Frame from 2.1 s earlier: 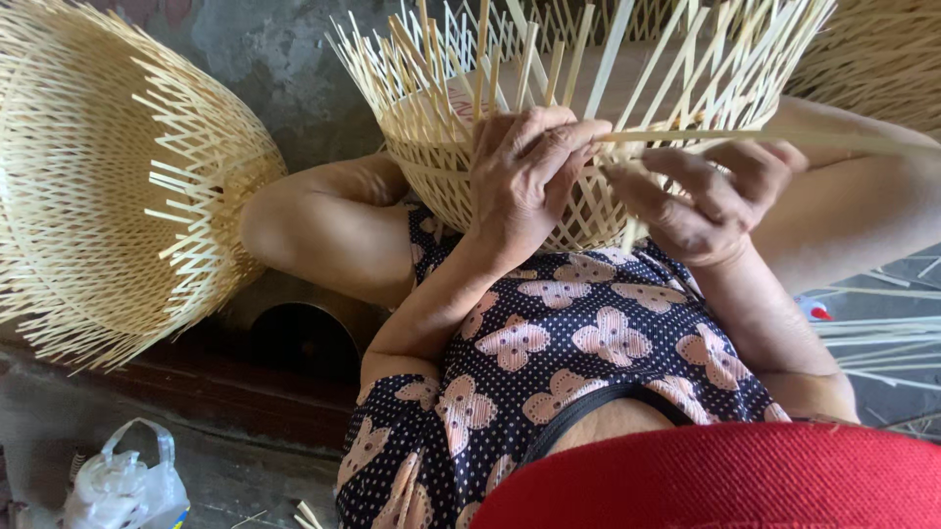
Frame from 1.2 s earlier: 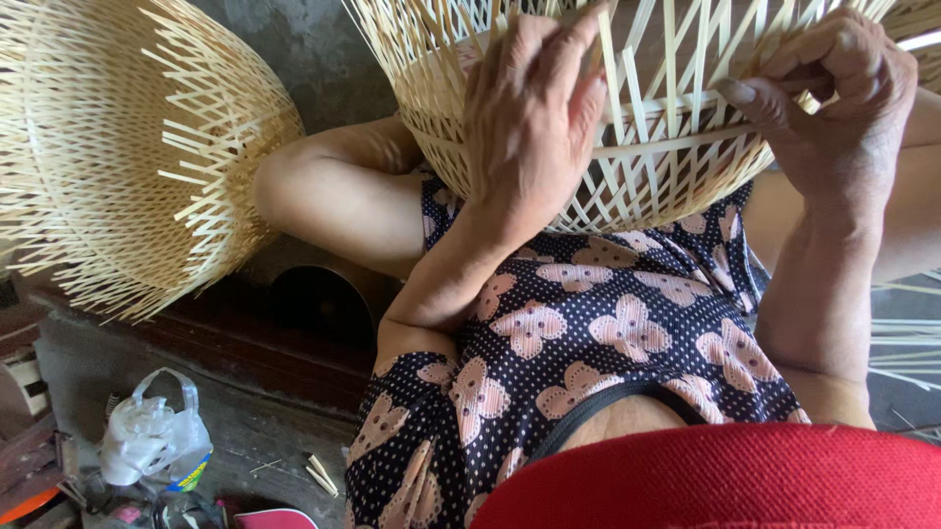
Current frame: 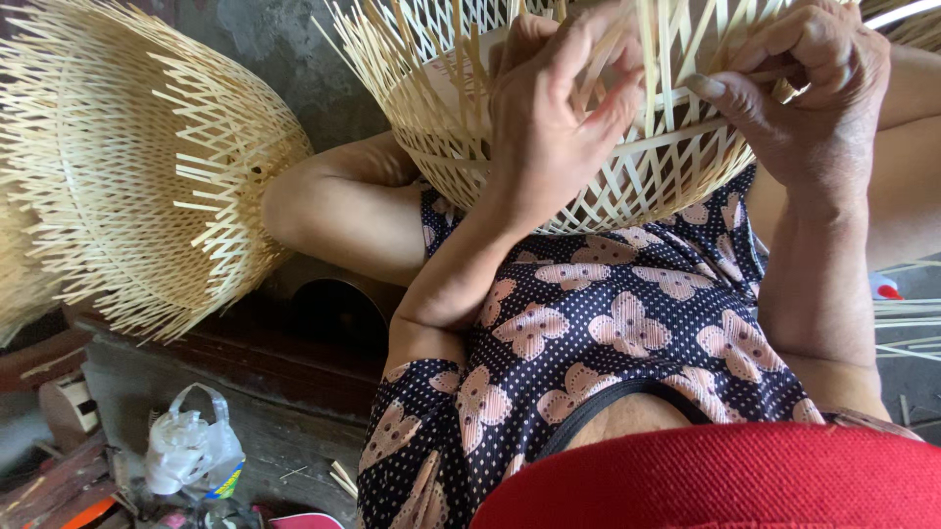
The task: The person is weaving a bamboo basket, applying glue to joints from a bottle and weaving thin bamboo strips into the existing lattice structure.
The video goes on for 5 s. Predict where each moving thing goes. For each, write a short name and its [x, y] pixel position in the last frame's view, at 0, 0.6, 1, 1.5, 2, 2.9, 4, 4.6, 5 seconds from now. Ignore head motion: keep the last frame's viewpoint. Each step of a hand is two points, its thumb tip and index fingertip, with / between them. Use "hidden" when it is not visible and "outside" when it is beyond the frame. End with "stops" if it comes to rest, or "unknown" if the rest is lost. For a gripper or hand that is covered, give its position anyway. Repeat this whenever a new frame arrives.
unfinished woven bamboo basket: [588, 88] [586, 87] [589, 79] [604, 86] [626, 85] [612, 85] [595, 87] [616, 80] [613, 79]
long thin bamboo strip: [750, 79] [741, 78] [744, 86] [746, 79] [767, 95] [820, 127] [731, 75] [710, 81] [784, 49]
left hand: [649, 78]/outside [677, 82]/[658, 14] [664, 107]/[662, 63] [680, 123]/[687, 83] [681, 120]/[689, 92] [700, 112]/[683, 102] [683, 117]/[693, 89] [687, 127]/[691, 92] [687, 121]/[684, 97]
right hand: [705, 97]/[755, 82] [707, 98]/[741, 87] [702, 90]/[751, 88] [812, 79]/[829, 64] [766, 71]/[809, 37] [762, 72]/[781, 78] [772, 74]/[788, 71] [750, 57]/[770, 55] [765, 60]/[814, 13]

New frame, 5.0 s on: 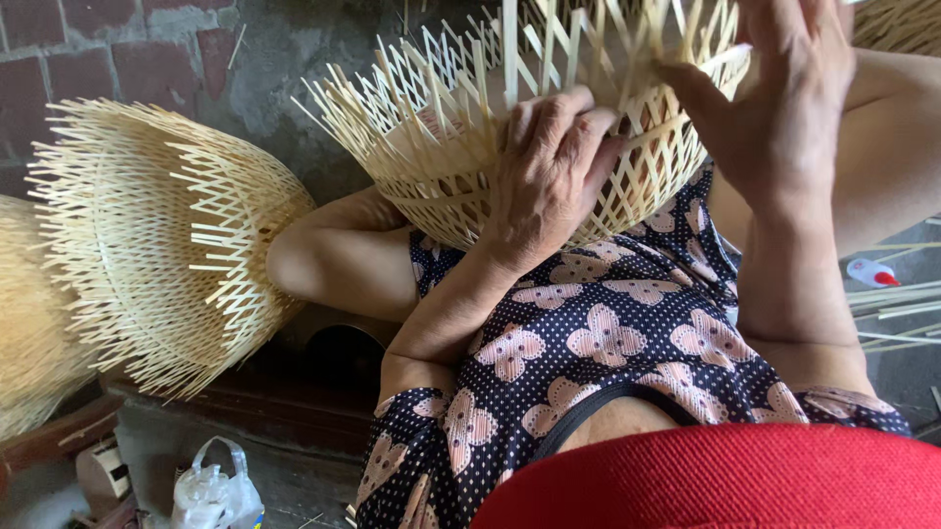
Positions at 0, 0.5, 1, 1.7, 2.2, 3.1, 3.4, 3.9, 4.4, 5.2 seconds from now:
unfinished woven bamboo basket: [529, 110] [524, 109] [523, 107] [511, 116] [493, 118] [540, 98] [568, 103] [559, 110] [542, 109] [517, 102]
long thin bamboo strip: [713, 62] outside outside [848, 6] outside [766, 42] [766, 42] [766, 42] [758, 64] [746, 133]
left hand: [617, 137]/[605, 117] [619, 136]/[603, 124] [613, 145]/[615, 123] [618, 169]/[635, 136] [624, 173]/[639, 154] [368, 158]/[334, 136] [367, 144]/[382, 121] [402, 104]/[415, 98] [419, 171]/[416, 165] [593, 135]/[575, 103]
right hand: [667, 77]/[695, 35] [633, 88]/[643, 44] [613, 79]/[646, 54] [592, 85]/[596, 53] [571, 93]/[592, 24] outside outside outside [732, 51]/[754, 22] [599, 82]/[619, 58]

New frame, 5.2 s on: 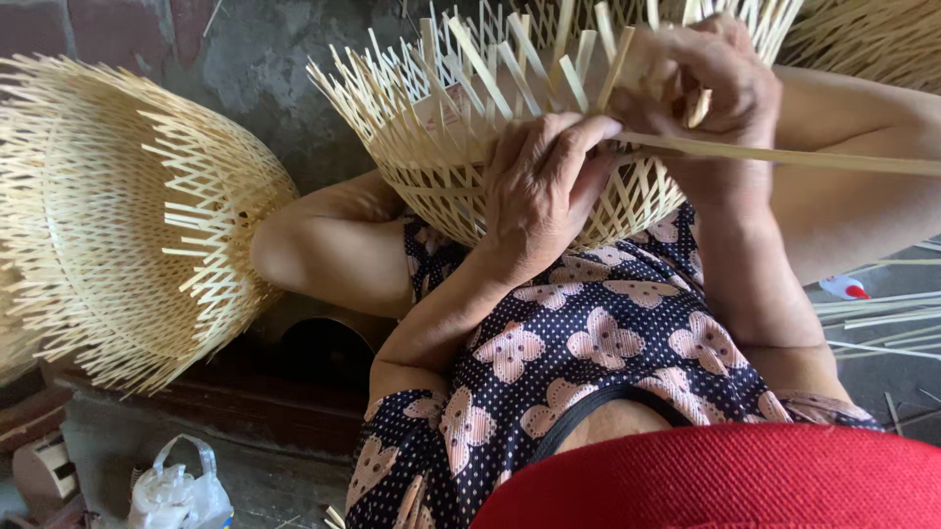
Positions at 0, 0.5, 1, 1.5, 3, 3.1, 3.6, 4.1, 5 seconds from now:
unfinished woven bamboo basket: [551, 110] [552, 116] [564, 111] [560, 101] [565, 106] [562, 101] [560, 104] [546, 107] [572, 115]
long thin bamboo strip: [765, 156] [722, 84] [778, 93] [791, 73] [655, 103] [661, 99] [815, 28] [820, 28] [767, 66]
left hand: [615, 147]/[605, 115] [621, 153]/[611, 113] [612, 152]/[612, 110] [618, 146]/[620, 110] [623, 158]/[618, 112] [624, 157]/[618, 111] [625, 155]/[623, 125] [626, 164]/[611, 125] [375, 124]/[381, 104]
right hand: [628, 94]/[653, 73] [737, 97]/[749, 92] [688, 86]/[706, 60] [735, 129]/[742, 114] [690, 72]/[719, 61] [693, 75]/[723, 56] [646, 91]/[660, 63] [619, 88]/[635, 69] [782, 10]/outside

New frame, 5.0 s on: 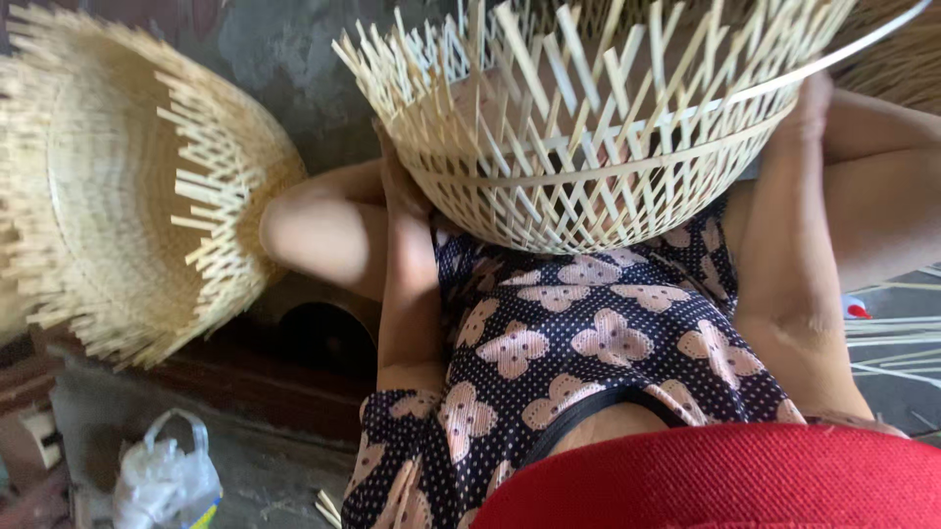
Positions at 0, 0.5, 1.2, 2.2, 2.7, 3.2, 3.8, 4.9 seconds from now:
unfinished woven bamboo basket: [588, 118] [588, 114] [578, 110] [567, 121] [559, 117] [572, 113] [571, 115] [569, 120]
long thin bamboo strip: [787, 78] [787, 78] [777, 92] [768, 140] [788, 134] [785, 81] [672, 113] [666, 116]
left hand: [389, 115]/[395, 95] [423, 83]/[434, 75] [605, 159]/[591, 125] [607, 149]/[583, 129] [622, 149]/[607, 127] [614, 146]/[617, 113] [616, 150]/[605, 116] [621, 148]/[614, 124]
right hand: [807, 23]/[790, 6] [849, 26]/[811, 10] [679, 95]/[694, 85] [629, 106]/[661, 99] [685, 135]/[694, 131] [690, 138]/[702, 130] [719, 117]/[729, 86] [720, 98]/[755, 72]

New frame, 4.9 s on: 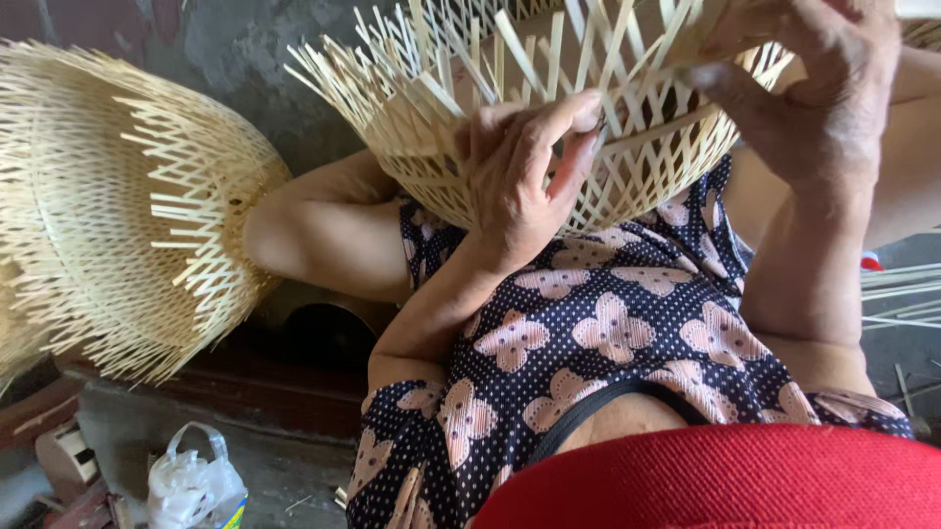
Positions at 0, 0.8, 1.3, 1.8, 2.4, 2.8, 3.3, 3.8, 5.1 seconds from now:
unfinished woven bamboo basket: [544, 96] [544, 82] [543, 83] [552, 88] [572, 81] [563, 83] [559, 87] [562, 77] [553, 81]
long thin bamboo strip: [662, 76] [632, 72] [623, 81] [681, 57] [723, 50] [814, 48] [821, 56] [791, 33] outside
left hand: [604, 121]/[590, 96] [626, 163]/[612, 120] [609, 171]/[599, 117] [617, 143]/[579, 86] [625, 151]/[608, 95] [626, 150]/[607, 96] [624, 150]/[606, 94] [626, 145]/[603, 91] [635, 141]/[603, 102]
right hand: [708, 55]/[744, 22] [677, 33]/outside [638, 52]/[658, 45] [710, 51]/[741, 0] [796, 43]/[856, 4] [706, 39]/[740, 28] [678, 37]/[700, 38] [769, 45]/[793, 0] [635, 61]/[649, 38]

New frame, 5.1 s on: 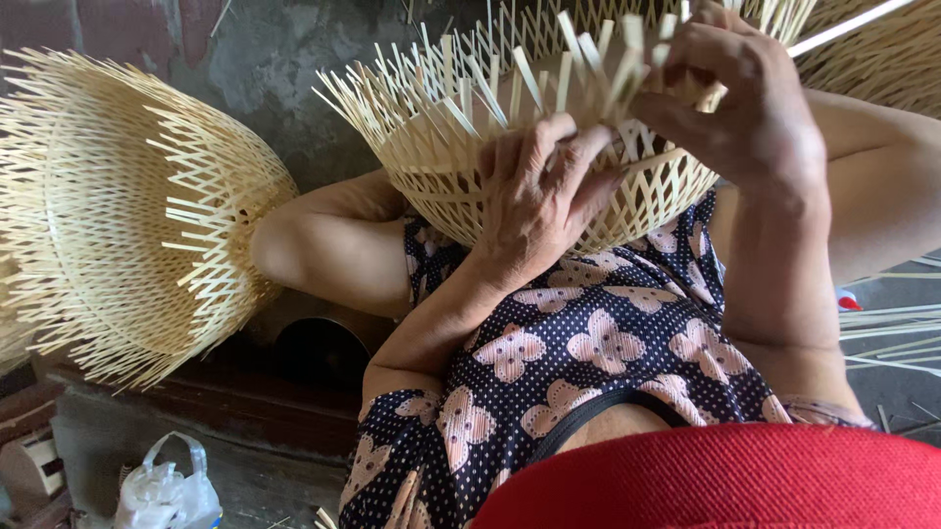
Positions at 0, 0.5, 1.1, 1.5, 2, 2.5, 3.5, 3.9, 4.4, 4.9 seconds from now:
unfinished woven bamboo basket: [559, 110] [549, 113] [559, 112] [552, 115] [555, 115] [554, 119] [574, 113] [565, 122] [579, 126] [568, 123]
long thin bamboo strip: [831, 34] [832, 18] [846, 42] [837, 37] [847, 38] [819, 51] [754, 71] [754, 71] [754, 71] [736, 98]
left hand: [627, 168]/[602, 131] [625, 175]/[611, 124] [628, 181]/[602, 119] [629, 172]/[596, 138] [624, 189]/[610, 141] [630, 180]/[613, 140] [422, 153]/[381, 123] [389, 141]/[396, 123] [413, 125]/[417, 114] [596, 187]/[576, 148]
right hand: [631, 97]/[644, 78] [655, 101]/[667, 90] [628, 102]/[637, 84] [612, 104]/[631, 91] [645, 120]/[640, 80] [589, 110]/[616, 72] [814, 60]/[864, 8] [792, 6]/outside [820, 43]/[830, 15] [760, 93]/[745, 123]

